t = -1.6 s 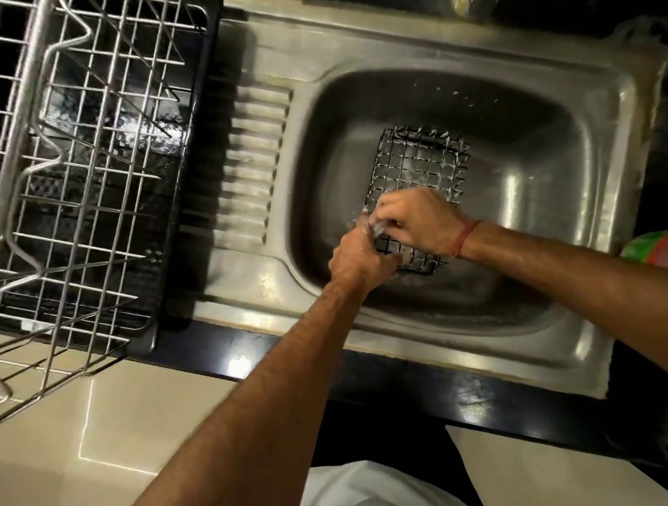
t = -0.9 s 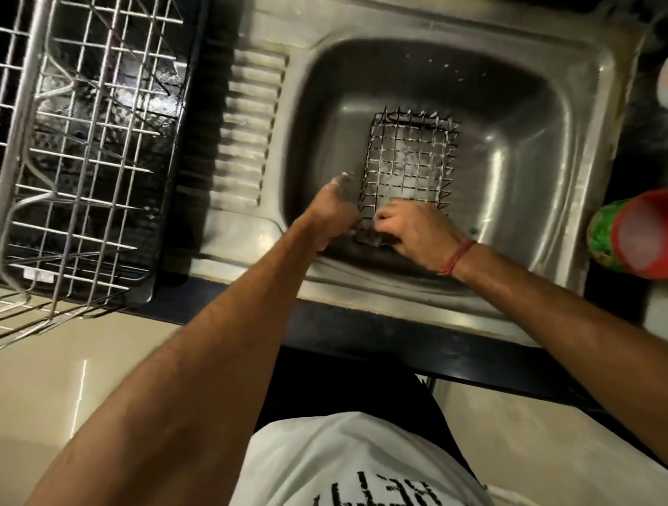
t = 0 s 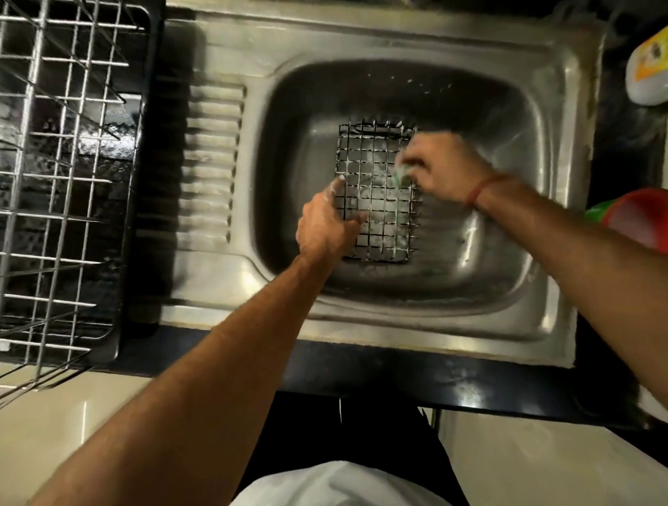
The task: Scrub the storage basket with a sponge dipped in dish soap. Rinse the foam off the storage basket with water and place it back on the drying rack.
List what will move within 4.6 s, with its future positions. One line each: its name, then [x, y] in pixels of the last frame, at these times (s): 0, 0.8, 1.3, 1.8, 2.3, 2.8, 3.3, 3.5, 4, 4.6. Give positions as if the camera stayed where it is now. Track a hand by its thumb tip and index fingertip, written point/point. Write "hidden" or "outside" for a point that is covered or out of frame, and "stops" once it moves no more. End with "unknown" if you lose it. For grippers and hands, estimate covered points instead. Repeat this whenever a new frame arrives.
black wire storage basket: [376, 192] [377, 190] [370, 185] [406, 166] [403, 186] [388, 192] [391, 193] [396, 194] [399, 187] [399, 187]
small green soapy sponge: [403, 174] [411, 166] [414, 219] [444, 209] [463, 198] [447, 211] [453, 199] [473, 189] outside [632, 228]
left hand: [367, 210]/[339, 172] [369, 211]/[335, 175] [374, 207]/[352, 191] [405, 199]/[393, 176] [363, 210]/[344, 180] [336, 223]/[337, 215] [342, 217]/[340, 201] [378, 200]/[367, 171] [621, 209]/[649, 145] [577, 200]/[596, 132]
right hand: [404, 171]/[396, 167] [410, 170]/[405, 168] [413, 219]/[413, 209] [438, 208]/[432, 204] [462, 197]/[457, 196] [445, 212]/[441, 205] [451, 206]/[454, 194] [469, 196]/[476, 177] outside [660, 246]/outside

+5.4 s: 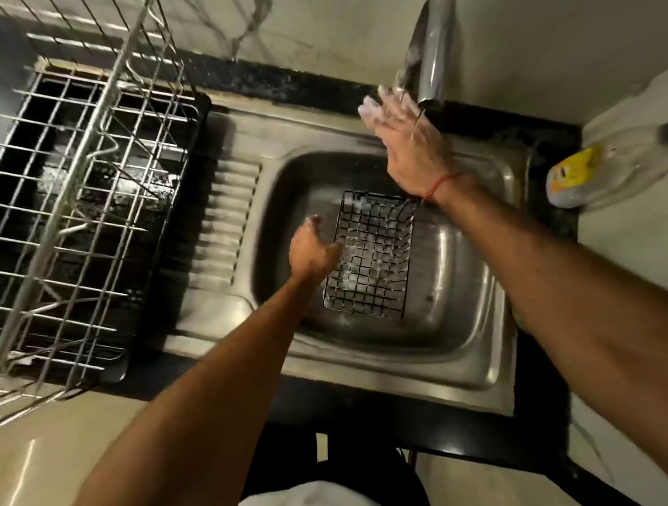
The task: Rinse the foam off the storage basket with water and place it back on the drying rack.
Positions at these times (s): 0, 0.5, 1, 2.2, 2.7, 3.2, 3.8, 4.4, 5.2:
black wire storage basket: [369, 255] [377, 256] [365, 256] [375, 250] [374, 248] [370, 241] [370, 242] [377, 238] [381, 241]
chrome faucet handle: [405, 86] [387, 112] [387, 112] [387, 112] [387, 112] [387, 112] [387, 112] hidden hidden
left hand: [344, 241]/[322, 217] [345, 251]/[346, 231] [339, 261]/[340, 238] [346, 253]/[343, 228] [348, 256]/[342, 226] [345, 241]/[334, 222] [344, 244]/[337, 223] [350, 236]/[344, 221] [354, 203]/[354, 203]
right hand: [398, 139]/[367, 104] [382, 214]/[367, 223] [406, 189]/[389, 203] [407, 183]/[405, 185] [366, 185]/[362, 193] [352, 245]/[364, 219] [355, 238]/[364, 207] [350, 248]/[352, 212] [354, 248]/[350, 212]

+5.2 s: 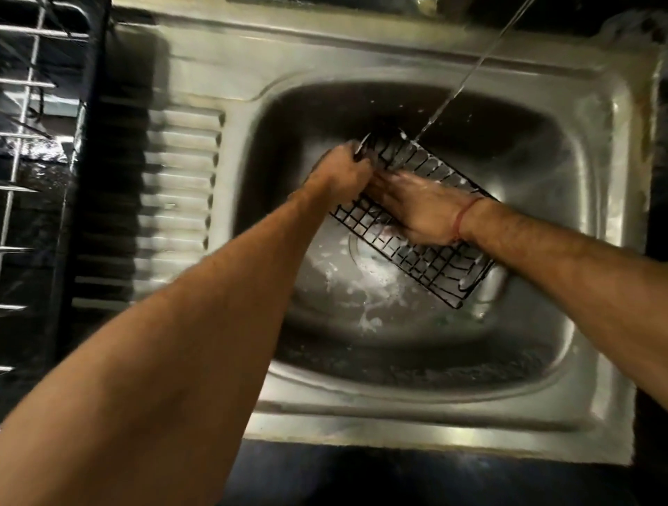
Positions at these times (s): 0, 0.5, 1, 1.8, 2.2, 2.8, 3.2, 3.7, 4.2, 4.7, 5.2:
black wire storage basket: [417, 219] [430, 192] [429, 194] [397, 187] [431, 189] [411, 192] [397, 193] [392, 195] [402, 193] [417, 189] [398, 187]
left hand: [369, 163]/[368, 163] [345, 148]/[352, 160] [341, 152]/[348, 164] [300, 152]/[312, 155] [327, 151]/[335, 150] [313, 165]/[316, 155] [296, 180]/[297, 170] [292, 186]/[294, 174] [303, 180]/[300, 164] [315, 160]/[323, 150] [322, 165]/[324, 151]
right hand: [374, 229]/[363, 177] [384, 202]/[400, 151] [364, 207]/[367, 162] [381, 214]/[380, 174] [374, 193]/[370, 156] [385, 189]/[413, 146] [369, 199]/[392, 151] [396, 193]/[430, 145] [384, 221]/[398, 165] [405, 213]/[408, 168] [397, 217]/[403, 171]

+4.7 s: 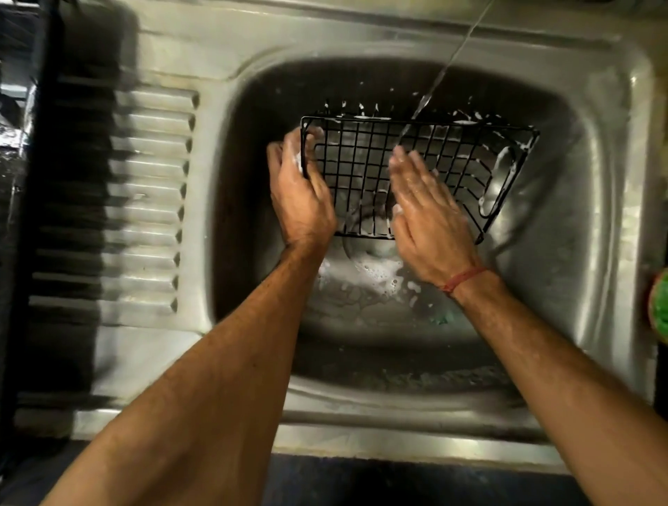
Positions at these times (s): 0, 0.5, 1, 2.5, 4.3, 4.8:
black wire storage basket: [413, 178] [391, 175] [373, 174] [368, 164] [377, 179] [376, 169]
left hand: [302, 147]/[312, 137] [307, 151]/[309, 136] [320, 125]/[275, 155] [325, 127]/[288, 180] [356, 171]/[302, 174] [356, 158]/[302, 172]
right hand: [401, 205]/[404, 155] [392, 209]/[398, 158] [405, 162]/[403, 151] [448, 143]/[399, 143] unknown

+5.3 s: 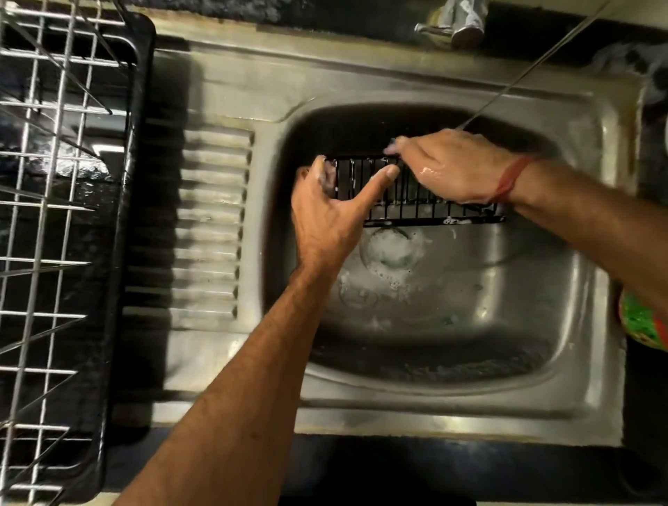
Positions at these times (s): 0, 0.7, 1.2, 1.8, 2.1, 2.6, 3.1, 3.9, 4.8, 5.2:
black wire storage basket: [411, 191] [393, 186] [369, 204] [370, 201] [363, 214] [364, 219] [365, 217] [362, 217] hidden hidden
left hand: [392, 170]/[348, 167] [362, 152]/[328, 182] [338, 209]/[330, 253] [326, 218]/[323, 260] [324, 235]/[320, 271] [322, 239]/[320, 279] [325, 238]/[324, 278] [320, 240]/[318, 277] unknown
right hand: [479, 154]/[466, 167] [412, 205]/[411, 154] [422, 165]/[417, 123] [399, 138]/[398, 144] [399, 153]/[380, 161] [403, 140]/[392, 162] [380, 138]/[376, 164] [380, 147]/[383, 174] unknown

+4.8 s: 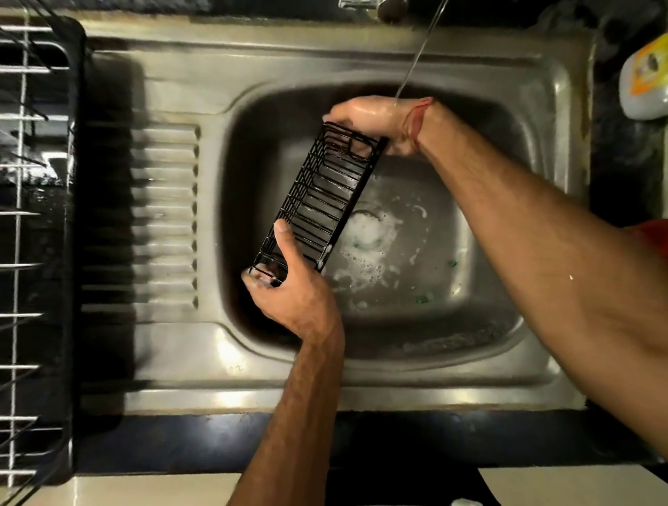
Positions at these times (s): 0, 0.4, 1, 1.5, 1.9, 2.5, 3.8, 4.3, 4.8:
black wire storage basket: hidden hidden hidden [339, 180] [383, 172] [399, 173] [401, 168] [394, 164] [390, 161]

